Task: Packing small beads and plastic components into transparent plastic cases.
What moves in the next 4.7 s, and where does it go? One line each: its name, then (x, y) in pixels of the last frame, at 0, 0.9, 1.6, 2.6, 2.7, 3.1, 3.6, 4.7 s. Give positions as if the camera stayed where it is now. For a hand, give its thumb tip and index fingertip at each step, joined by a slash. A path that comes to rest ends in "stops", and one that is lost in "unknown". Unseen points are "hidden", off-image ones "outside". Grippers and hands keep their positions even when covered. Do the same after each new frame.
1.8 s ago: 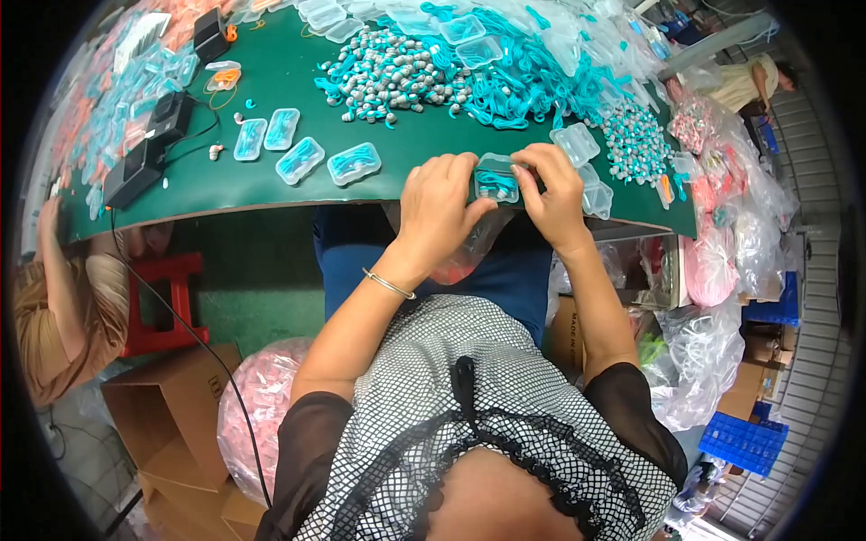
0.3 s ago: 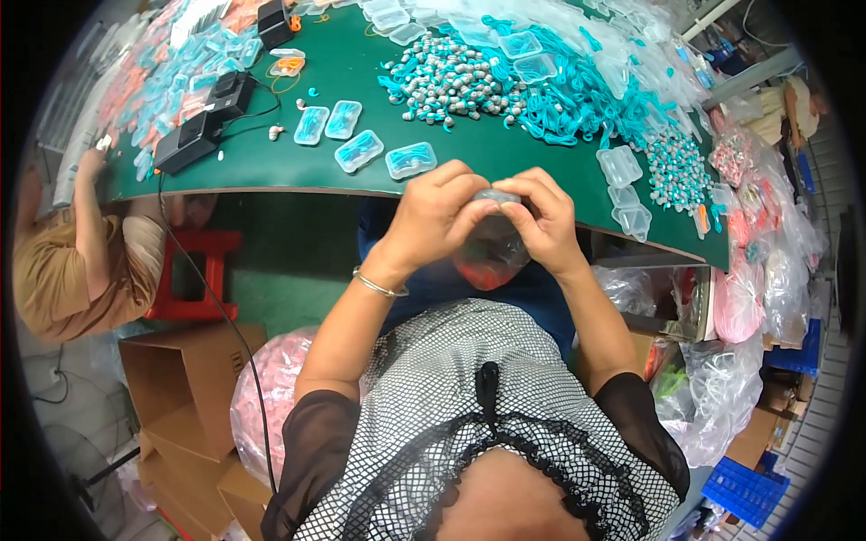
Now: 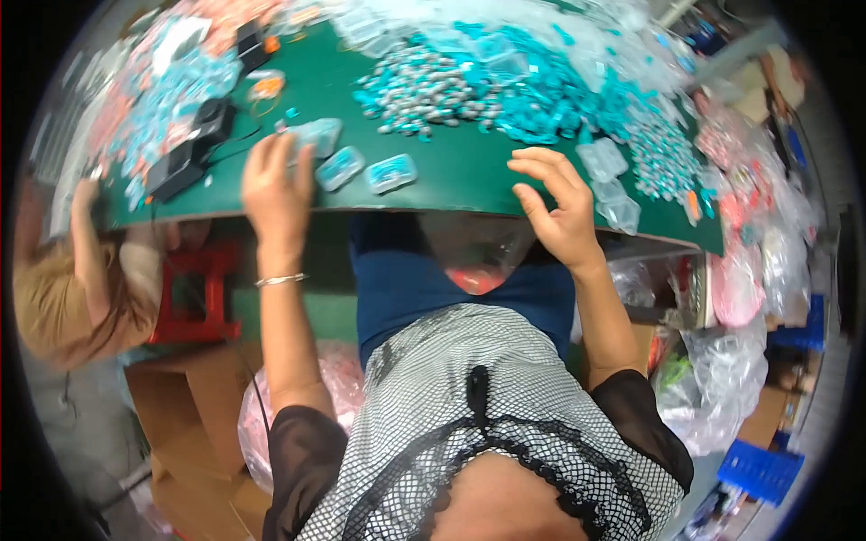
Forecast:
clear plastic case with teal contents: (306, 135) (283, 144) stops
clear hinged plastic case: hidden (593, 156) (568, 170) (497, 174) (496, 173) (491, 177) stops
left hand: (306, 147)/(291, 135) (508, 198)/(510, 188) (544, 153)/(563, 144) (483, 174)/(486, 153) (481, 175)/(487, 156) (469, 187)/(460, 158) (419, 135)/(421, 137) (466, 199)/(465, 187)
right hand: (519, 188)/(513, 166) (598, 166)/(603, 146) (570, 202)/(576, 174) (552, 160)/(551, 139) (524, 182)/(521, 163) (509, 183)/(510, 174) (578, 175)/(581, 171) (533, 200)/(536, 194)

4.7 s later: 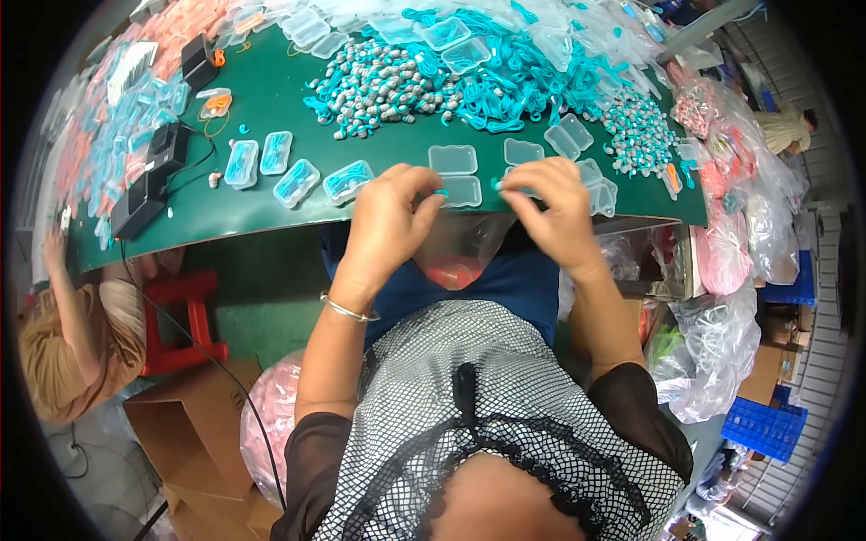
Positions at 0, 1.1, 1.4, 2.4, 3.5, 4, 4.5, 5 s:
clear hinged plastic case: (456, 176) (455, 175) (456, 176) (452, 177) (420, 199) (405, 220) (411, 225) (435, 210)
coiled teal cord: hidden hidden (488, 117) (459, 183) hidden hidden hidden hidden
teal and gray earplug: (498, 185) (466, 193) (467, 194) (467, 195) hidden hidden hidden hidden
left hand: (437, 198)/(435, 185) (454, 208)/(445, 175) (453, 205)/(446, 170) (452, 213)/(443, 177) (417, 206)/(407, 180) (412, 229)/(398, 207) (425, 242)/(408, 212) (418, 218)/(419, 205)
right hand: (508, 194)/(510, 187) (486, 142)/(483, 130) (483, 126)/(486, 117) (476, 180)/(472, 165) (437, 204)/(431, 180) (424, 225)/(414, 201) (432, 221)/(422, 197) (443, 207)/(438, 197)

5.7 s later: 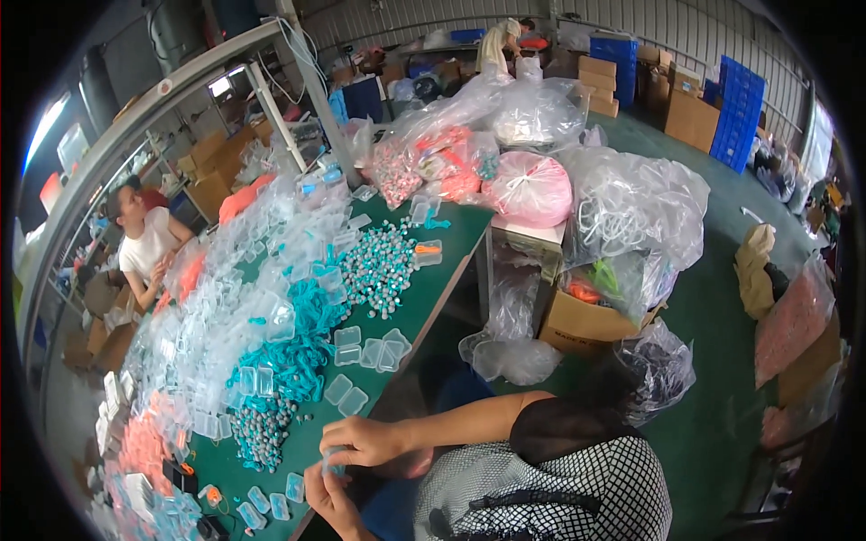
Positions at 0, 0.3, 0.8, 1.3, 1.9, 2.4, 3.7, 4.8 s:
clear hinged plastic case: (334, 461) (340, 471) (284, 492) (268, 502) stops
left hand: (324, 469)/(330, 462) (331, 476)/(335, 468) (293, 498)/(278, 495) (281, 506)/(262, 505) (305, 445)/(292, 431) (308, 416)/(308, 417) (323, 434)/(320, 430) (354, 410)/(347, 410)
right hand: (331, 464)/(327, 454) (337, 471)/(336, 462) (363, 431)/(346, 428) (371, 398)/(365, 395) (371, 402)/(366, 396) (359, 414)/(357, 411) (393, 303)/(393, 304) (361, 403)/(357, 401)

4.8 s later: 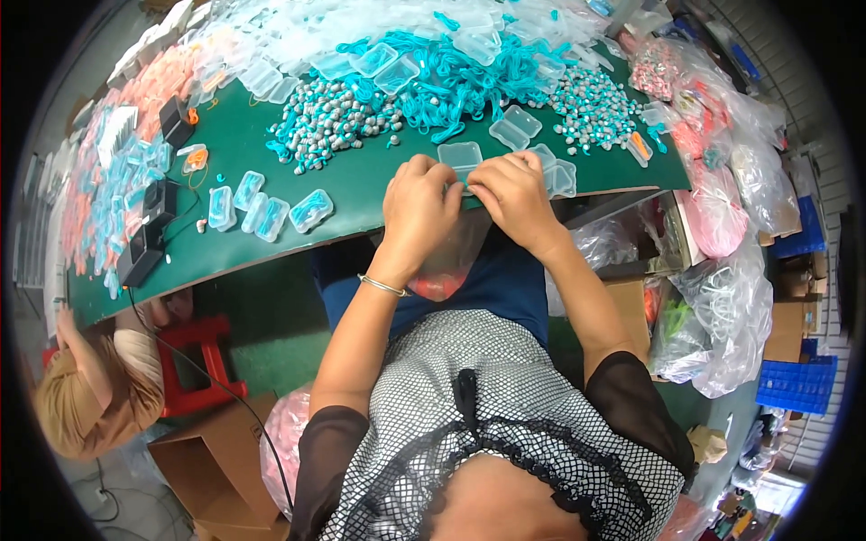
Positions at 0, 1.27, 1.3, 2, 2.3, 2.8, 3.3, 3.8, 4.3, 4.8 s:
clear plastic case with teal contents: (311, 210) (311, 210) (311, 210) (311, 210) (311, 210) (311, 210) (311, 210) (311, 210) (311, 210) (279, 204)
clear hinged plastic case: (461, 165) (461, 173) (460, 174) (450, 177) (449, 178) (454, 179) (463, 185) (313, 180) (252, 188) hidden
left hand: (456, 186)/(449, 180) (454, 205)/(445, 175) (452, 206)/(443, 176) (447, 213)/(433, 184) (446, 214)/(431, 185) (446, 213)/(432, 182) (443, 193)/(435, 177) (305, 203)/(287, 195) (244, 204)/(230, 193) (252, 203)/(240, 176)
right hand: (474, 188)/(476, 183) (469, 157)/(461, 148) (468, 145)/(460, 137) (462, 185)/(459, 174) (467, 189)/(456, 181) (455, 161)/(449, 148) (464, 194)/(454, 173) (433, 206)/(415, 176) (315, 235)/(279, 198) (299, 219)/(275, 198)

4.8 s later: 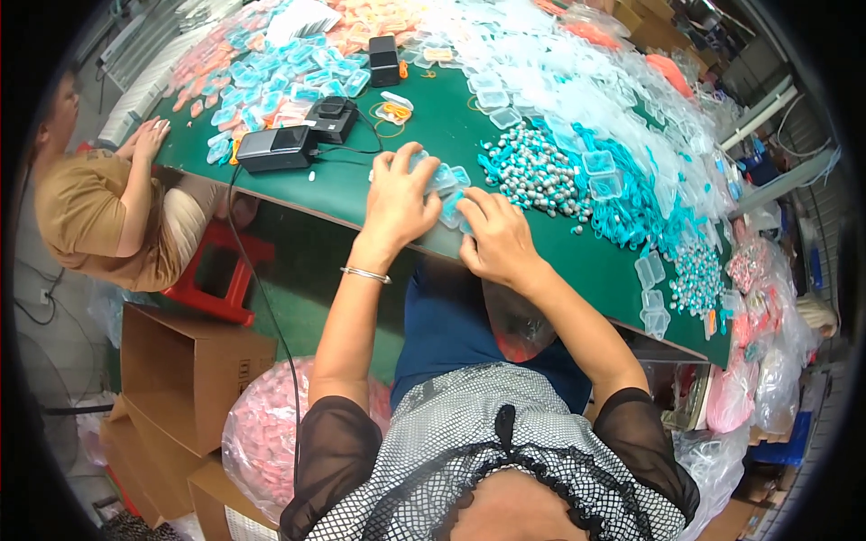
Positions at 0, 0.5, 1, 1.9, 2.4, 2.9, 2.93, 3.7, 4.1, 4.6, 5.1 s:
clear plastic case with teal contents: (459, 177) (459, 177) (459, 177) (441, 168) hidden hidden hidden hidden hidden hidden hidden
clear plastic case with teal contents: (457, 212) (450, 212) (451, 213) (449, 210) (467, 215) (464, 190) (460, 188) (325, 86) hidden hidden hidden
left hand: (429, 192)/(435, 162) (428, 181)/(432, 151) (288, 62)/(274, 60) (450, 177)/(454, 157) (463, 223)/(463, 184) (470, 166)/(461, 153) (470, 165)/(465, 151) (330, 84)/(350, 70) (259, 39)/(277, 41) (263, 111)/(259, 103) (317, 145)/(316, 138)
right hand: (465, 235)/(460, 206) (456, 230)/(456, 199) (460, 231)/(457, 200) (458, 227)/(455, 192) (463, 221)/(464, 196) (483, 166)/(475, 164) (484, 163)/(469, 161) (327, 78)/(322, 72) (419, 184)/(404, 175) (432, 189)/(418, 182) (422, 163)/(417, 149)

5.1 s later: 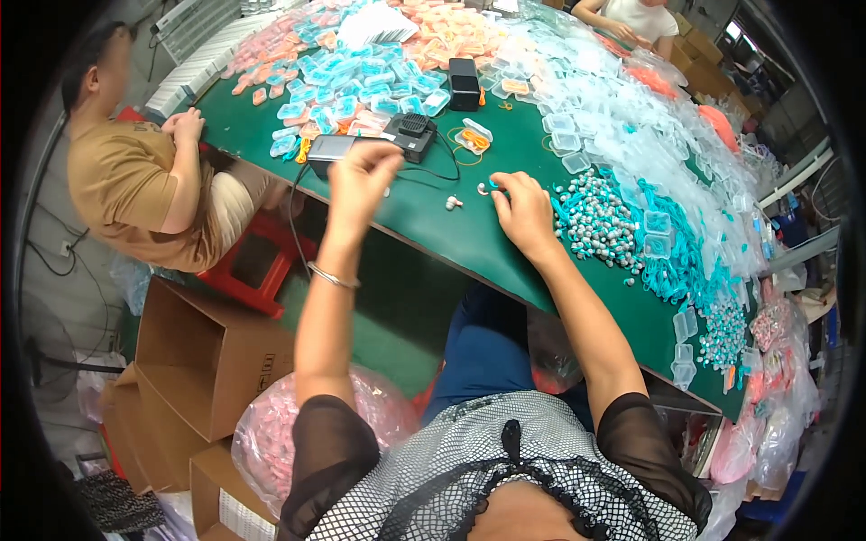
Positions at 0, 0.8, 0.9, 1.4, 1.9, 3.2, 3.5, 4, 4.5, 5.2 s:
clear hinged plastic case: hidden hidden hidden hidden hidden (526, 209) (519, 242) (520, 235) stops
small gray earplug: (483, 188) (517, 239) (516, 237) (503, 235) (503, 233) (494, 226) (503, 242) (524, 251) (524, 250) (533, 253)
small gray earplug: hidden hidden hidden (484, 233) hidden hidden hidden hidden (508, 245) (511, 248)
left hand: (398, 160)/(398, 153) (492, 236)/(488, 224) (491, 235)/(486, 224) (491, 237)/(484, 229) (497, 233)/(494, 227) (491, 228)/(489, 223) (501, 241)/(499, 238) (520, 252)/(514, 243) (511, 252)/(508, 231) (512, 260)/(510, 233)
right hand: (495, 194)/(493, 180) (518, 240)/(523, 237) (519, 239)/(524, 239) (504, 235)/(511, 238) (509, 232)/(513, 234) (541, 226)/(534, 221) (527, 250)/(525, 234) (528, 251)/(528, 248) (530, 247)/(529, 243) (547, 254)/(544, 247)

